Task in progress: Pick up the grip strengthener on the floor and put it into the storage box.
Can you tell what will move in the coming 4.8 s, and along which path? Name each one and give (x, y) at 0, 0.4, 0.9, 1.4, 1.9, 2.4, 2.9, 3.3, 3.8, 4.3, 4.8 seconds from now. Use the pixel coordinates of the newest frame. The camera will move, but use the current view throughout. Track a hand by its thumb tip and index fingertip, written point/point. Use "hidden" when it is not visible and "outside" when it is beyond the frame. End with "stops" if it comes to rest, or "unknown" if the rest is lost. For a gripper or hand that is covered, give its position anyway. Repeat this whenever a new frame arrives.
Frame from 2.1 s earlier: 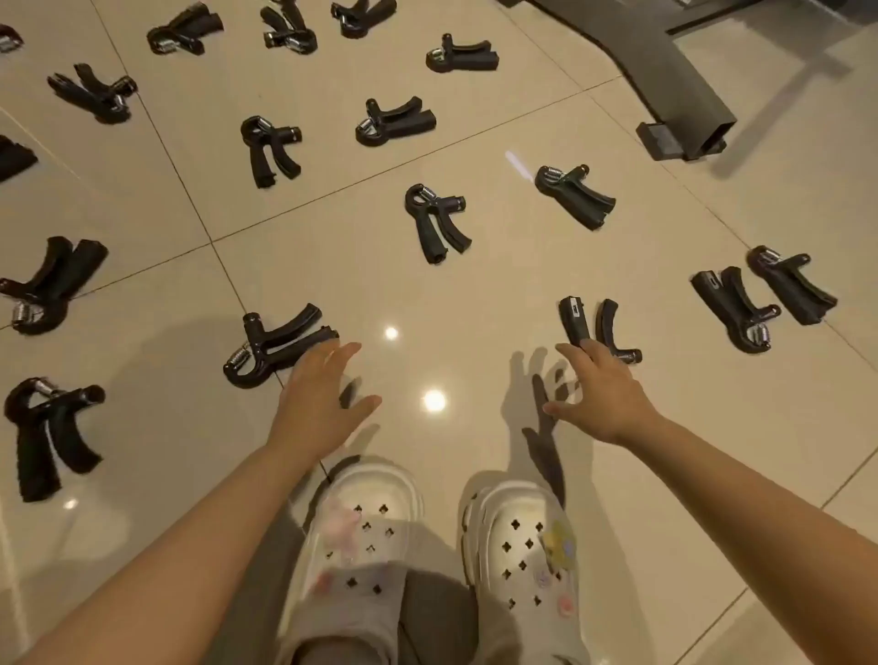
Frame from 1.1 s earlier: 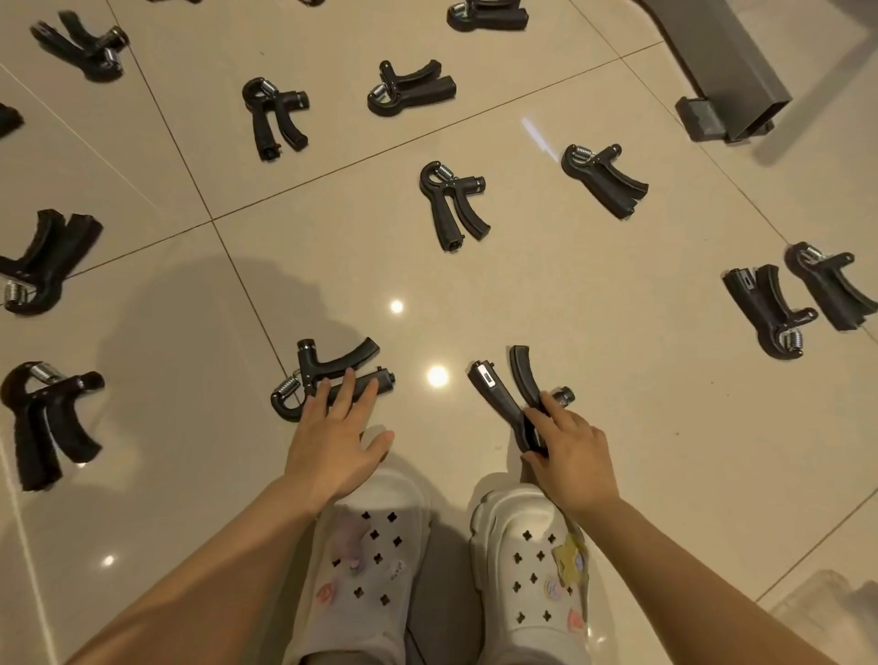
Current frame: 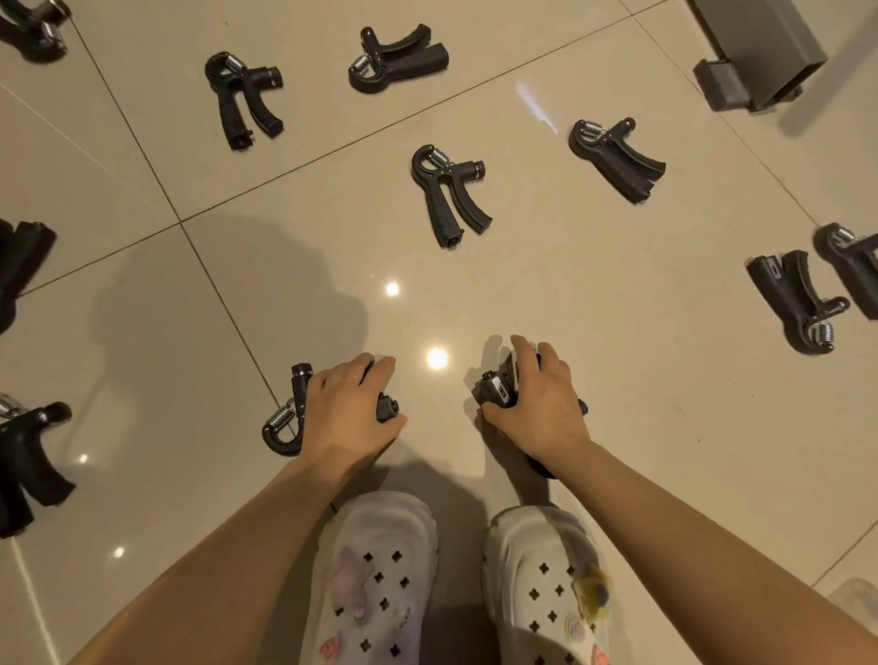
black grip strengthener: (318, 409) (382, 425) hidden hidden hidden outside outside (648, 630) (621, 611) (609, 608) (609, 608)
black grip strengthener: (514, 398) (547, 472) hidden hidden hidden hidden outside outside outside outside outside
clear plastic storage box: (853, 606) (853, 606) (853, 606) (853, 606) (853, 606) (853, 606) (853, 606) (853, 606) (853, 606) outside (782, 655)
left hand: (399, 418)/(388, 370) (425, 440)/(395, 364) unknown
right hand: (487, 401)/(512, 337) (521, 459)/(553, 348) unknown

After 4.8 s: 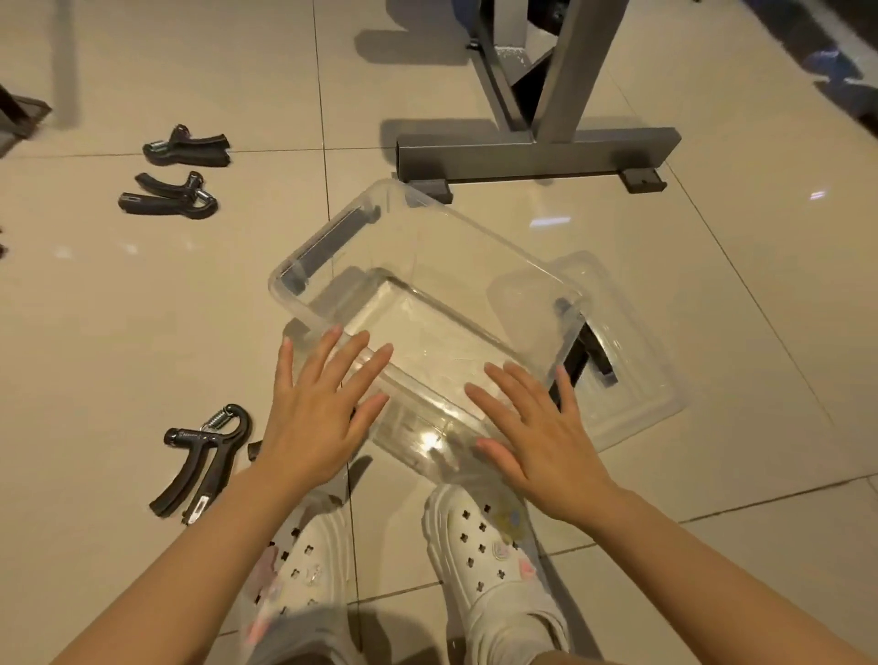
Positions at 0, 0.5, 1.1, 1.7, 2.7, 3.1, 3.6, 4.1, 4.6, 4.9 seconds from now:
black grip strengthener: (203, 459) (203, 459) (203, 459) (203, 459) (207, 454) (94, 454) (31, 342) (359, 244) (361, 288) (374, 298)
black grip strengthener: (258, 451) (258, 451) (258, 451) (258, 451) (263, 413) (148, 409) hidden (587, 154) (501, 233) (472, 263)
clear plastic storage box: (432, 329) (415, 296) (423, 291) (439, 289) stops
left hand: (382, 391)/(383, 349) (405, 374)/(401, 323) (408, 380)/(409, 328) (326, 422)/(315, 354) (218, 521)/(180, 462) (123, 468)/(98, 415) (60, 355)/(31, 235) (386, 252)/(378, 186) (387, 297)/(375, 262) (394, 306)/(384, 271)
right hand: (477, 435)/(469, 386) (554, 333)/(552, 293) (533, 454)/(544, 416) (464, 424)/(459, 365) (307, 460)/(250, 456) (242, 455)/(184, 374) (129, 363)/(80, 146) (514, 254)/(521, 91) (496, 287)/(465, 207) (486, 305)/(448, 255)

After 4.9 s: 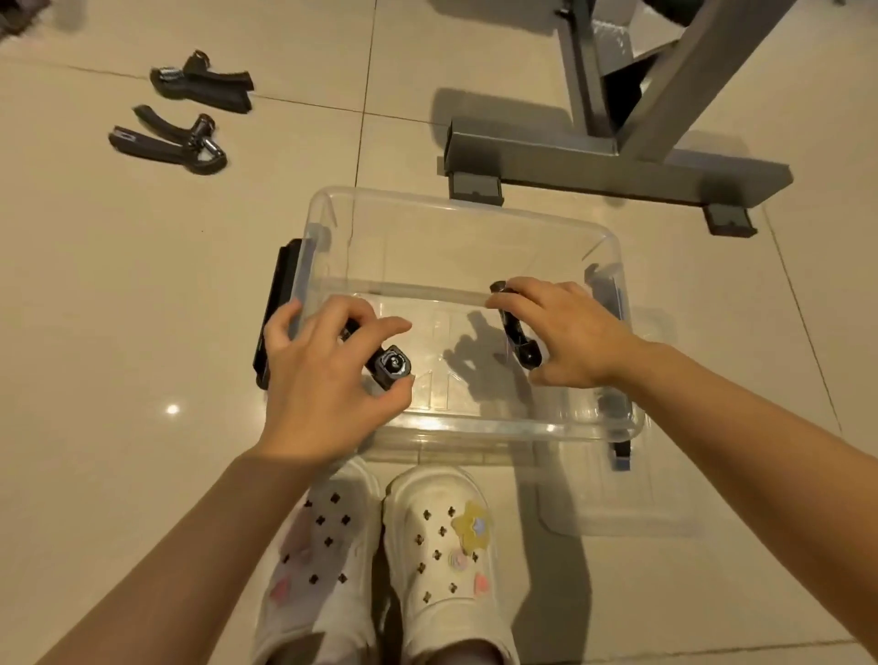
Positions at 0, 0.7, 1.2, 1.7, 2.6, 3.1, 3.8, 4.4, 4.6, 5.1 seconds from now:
black grip strengthener: (383, 358) (380, 363) (377, 366) (378, 325) (403, 373) (400, 354) (395, 345) (438, 344) stops
black grip strengthener: (517, 332) (499, 380) (506, 376) (478, 336) (478, 336) (478, 336) (478, 336) (493, 370) (499, 372) (502, 379)
left hand: (405, 374)/(402, 322) (402, 381)/(397, 327) (401, 383)/(397, 328) (392, 360)/(359, 250) (382, 365)/(343, 288) (382, 362)/(350, 296) (378, 358)/(348, 301) stops
right hand: (521, 372)/(487, 299) (481, 363)/(458, 327) (481, 399)/(464, 346) (405, 397)/(377, 283) (393, 366)/(433, 334) (436, 396)/(368, 340) (407, 385)/(382, 330) (493, 368)/(476, 317) (516, 373)/(489, 340) (516, 375)/(483, 346)

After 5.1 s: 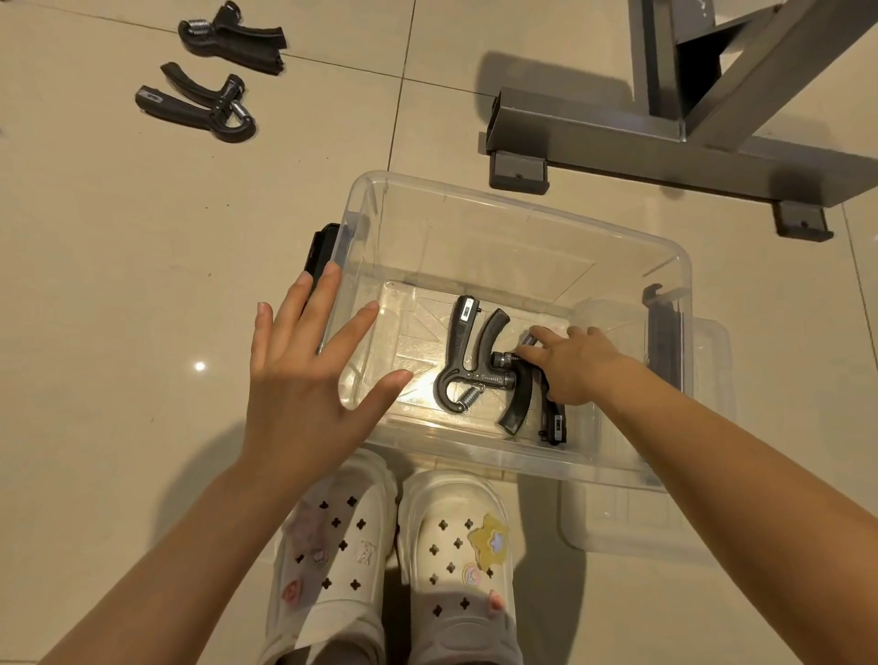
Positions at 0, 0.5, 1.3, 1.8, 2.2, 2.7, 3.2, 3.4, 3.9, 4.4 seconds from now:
left hand: (411, 365)/(376, 305) (408, 364)/(378, 305) (424, 373)/(389, 309) (433, 380)/(400, 305) (429, 382)/(400, 308) (384, 388)/(372, 294) unknown
right hand: (549, 381)/(514, 345) (485, 368)/(442, 341) (560, 373)/(533, 328) (528, 384)/(487, 339) (516, 376)/(461, 351) (494, 376)/(459, 312) unknown

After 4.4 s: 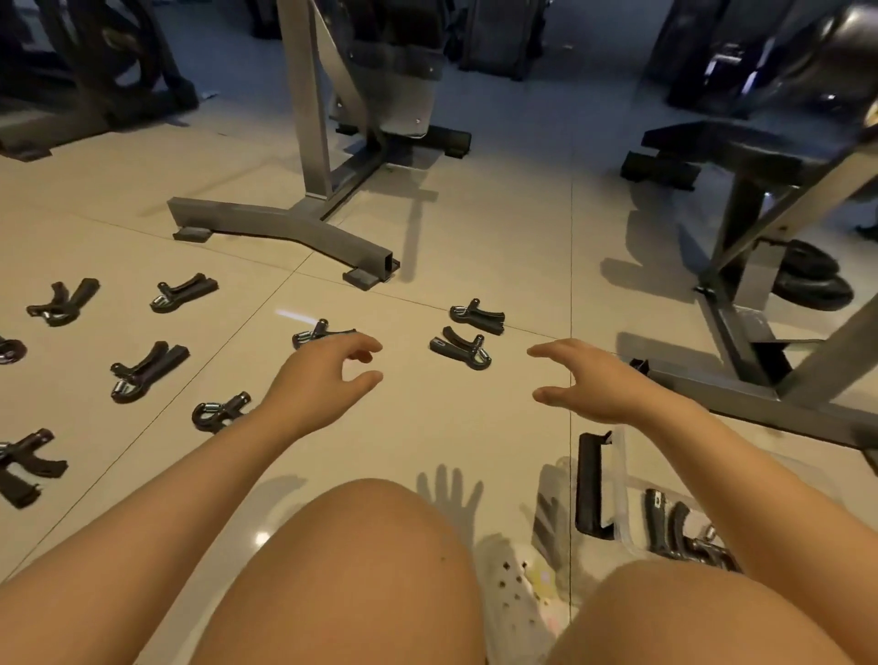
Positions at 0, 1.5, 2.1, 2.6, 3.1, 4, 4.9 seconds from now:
black grip strengthener: (462, 348) (467, 346) (442, 353) (436, 362) (438, 343) (414, 354) (774, 456)
black grip strengthener: (476, 317) (476, 317) (491, 323) (499, 353) (496, 344) (485, 361) outside
left hand: (379, 373)/(380, 349) (447, 359)/(445, 350) (421, 379)/(426, 364) (421, 383)/(420, 354) (435, 358)/(439, 332) (442, 392)/(437, 336) outside
right hand: (529, 391)/(524, 346) (497, 342)/(496, 324) (497, 358)/(498, 331) (497, 381)/(519, 356) (494, 358)/(512, 334) (468, 388)/(471, 307) outside

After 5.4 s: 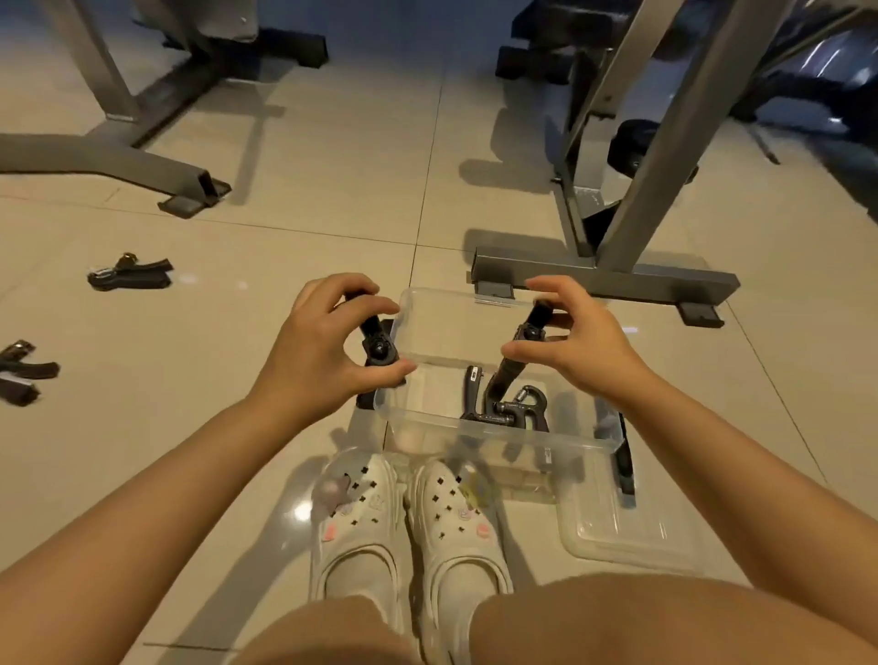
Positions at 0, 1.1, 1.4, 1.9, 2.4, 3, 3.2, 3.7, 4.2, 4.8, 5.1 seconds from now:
black grip strengthener: (376, 343) (383, 329) (389, 341) (405, 345) (404, 344) (406, 343) (405, 341) (406, 340) (406, 340) (441, 379) (455, 377)
black grip strengthener: (523, 350) (439, 359) (435, 374) (444, 400) (439, 398) (440, 390) (440, 388) (438, 394) (437, 395) (437, 355) (437, 355)
left hand: (412, 363)/(393, 312) (391, 360)/(369, 329) (395, 374)/(370, 344) (416, 379)/(390, 342) (418, 380)/(389, 346) (421, 379)/(390, 346) (422, 375)/(389, 345) (422, 374)/(392, 343) (422, 375)/(394, 343) (441, 400)/(442, 342) (449, 396)/(448, 342)
right hand: (500, 346)/(522, 279) (448, 398)/(426, 336) (448, 421)/(412, 379) (451, 430)/(415, 391) (459, 437)/(434, 385) (434, 432)/(431, 379) (432, 409)/(435, 373) (457, 427)/(434, 390) (450, 432)/(424, 389) (469, 408)/(436, 353) (476, 401)/(459, 359)

